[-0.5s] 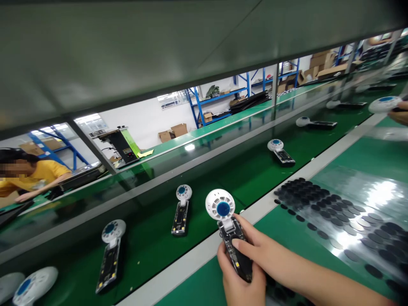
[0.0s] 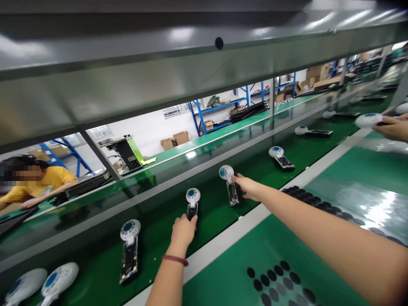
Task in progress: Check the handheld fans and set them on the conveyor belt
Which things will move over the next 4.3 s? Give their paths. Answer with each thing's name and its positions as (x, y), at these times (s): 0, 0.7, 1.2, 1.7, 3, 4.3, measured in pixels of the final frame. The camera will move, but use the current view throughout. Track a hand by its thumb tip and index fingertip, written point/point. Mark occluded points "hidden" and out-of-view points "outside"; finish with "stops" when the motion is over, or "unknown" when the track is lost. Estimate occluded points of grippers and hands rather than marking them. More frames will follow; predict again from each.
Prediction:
white and black handheld fan: (229, 184) (323, 135) stops
white and black handheld fan: (193, 205) (215, 234) (223, 232) hidden (229, 231) (185, 206)
left hand: (193, 216)/(191, 216) (216, 239)/(229, 246) (219, 240)/(235, 249) unknown
right hand: (226, 181)/(226, 180) (257, 273)/(245, 274) (260, 277)/(251, 273) (256, 258)/(259, 264) (238, 234)/(237, 238) (264, 285)/(257, 288)

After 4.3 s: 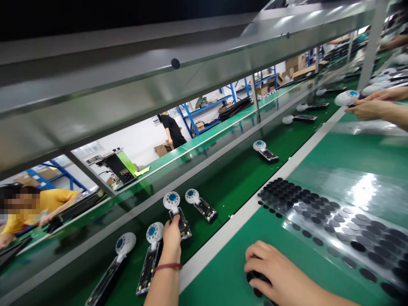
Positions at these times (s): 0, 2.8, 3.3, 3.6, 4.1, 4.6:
white and black handheld fan: (177, 214) (212, 183) (220, 176) (232, 169) stops
white and black handheld fan: (200, 205) (247, 229) (245, 167) stops
white and black handheld fan: (116, 263) (116, 263) (116, 263) (180, 212) (210, 228) (224, 241)
left hand: (179, 213)/(182, 216) (235, 229)/(235, 233) (206, 167)/(203, 166) (178, 199)/(178, 201) (207, 220)/(219, 228) (214, 235)/(235, 246)
right hand: (255, 279)/(249, 283) (269, 248)/(255, 234) (279, 275)/(261, 267) unknown

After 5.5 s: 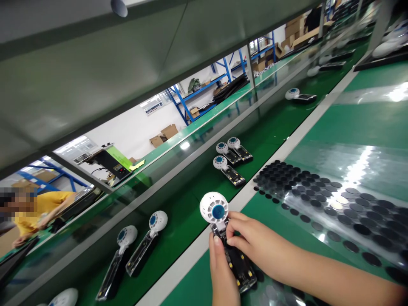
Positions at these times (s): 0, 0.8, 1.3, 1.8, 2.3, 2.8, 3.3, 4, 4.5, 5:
white and black handheld fan: (228, 171) (228, 171) (228, 171) (249, 143) (215, 240) (216, 240) (217, 237) (219, 239) (209, 238) (212, 198)
white and black handheld fan: (225, 238) (220, 243) (206, 164) (209, 166) stops
left hand: (217, 233)/(223, 225) (223, 231)/(223, 228) (210, 161)/(205, 160) (248, 146)/(249, 149) (209, 230)/(227, 237) (216, 231)/(224, 226) (218, 234)/(223, 225) (218, 234)/(224, 229) (215, 229)/(216, 230) unknown
right hand: (233, 238)/(234, 244) (249, 225)/(241, 220) (247, 252)/(241, 245) (252, 254)/(242, 249) (267, 259)/(256, 264) (238, 234)/(243, 244) (233, 233)/(234, 242) (238, 230)/(233, 212) (248, 232)/(243, 232) (256, 251)/(249, 258)

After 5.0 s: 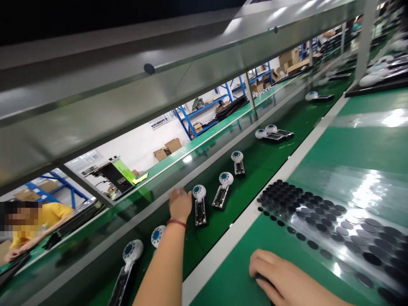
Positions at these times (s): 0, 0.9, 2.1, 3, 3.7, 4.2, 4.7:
white and black handheld fan: (231, 204) (245, 143) stops
white and black handheld fan: (222, 189) (231, 229) (271, 243) (227, 178) (263, 145) stops
white and black handheld fan: (200, 204) (200, 204) (200, 204) (200, 204) (241, 202) (241, 212) (248, 212)
right hand: (264, 281)/(257, 288) (281, 293)/(276, 299) (278, 262)/(267, 259) unknown

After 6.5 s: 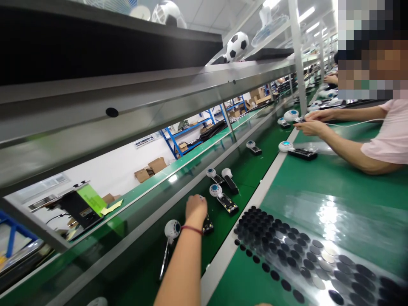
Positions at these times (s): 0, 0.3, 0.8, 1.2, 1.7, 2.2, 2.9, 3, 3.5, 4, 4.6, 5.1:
white and black handheld fan: (222, 198) (224, 194) (213, 248) (212, 262) (214, 264) (221, 266) (220, 267) (220, 267) (224, 284) (196, 225) (195, 220) (195, 220)
white and black handheld fan: (204, 218) (206, 207) (206, 207) (206, 207) (206, 207) (206, 207) (206, 207) (206, 207) (206, 207) (206, 207) (244, 177) (297, 248)
white and black handheld fan: hidden hidden outside outside outside outside outside outside outside outside (147, 259) hidden
left hand: (204, 200)/(200, 198) (236, 192)/(233, 191) (208, 248)/(220, 256) (208, 265)/(219, 266) (211, 266)/(217, 260) (221, 269)/(220, 256) (222, 268)/(221, 257) (222, 268)/(223, 257) (232, 271)/(223, 260) (200, 217)/(198, 215) (180, 237)/(184, 240) (198, 279)/(215, 277)

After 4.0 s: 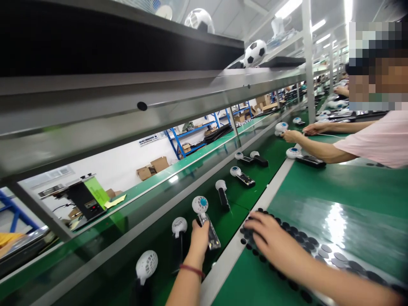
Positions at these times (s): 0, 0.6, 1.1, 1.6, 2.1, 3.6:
white and black handheld fan: (242, 176) (253, 179) (305, 251) stops
white and black handheld fan: (178, 240) (185, 239) (217, 280) (214, 286) (217, 285) (231, 287)
left hand: (205, 216)/(203, 214) (185, 234)/(189, 238) (205, 274)/(222, 273) (202, 277)/(227, 282) (207, 275)/(224, 279) (225, 278)/(229, 271)
right hand: (254, 237)/(244, 228) (257, 187)/(256, 184) outside outside outside (258, 293)/(256, 299)

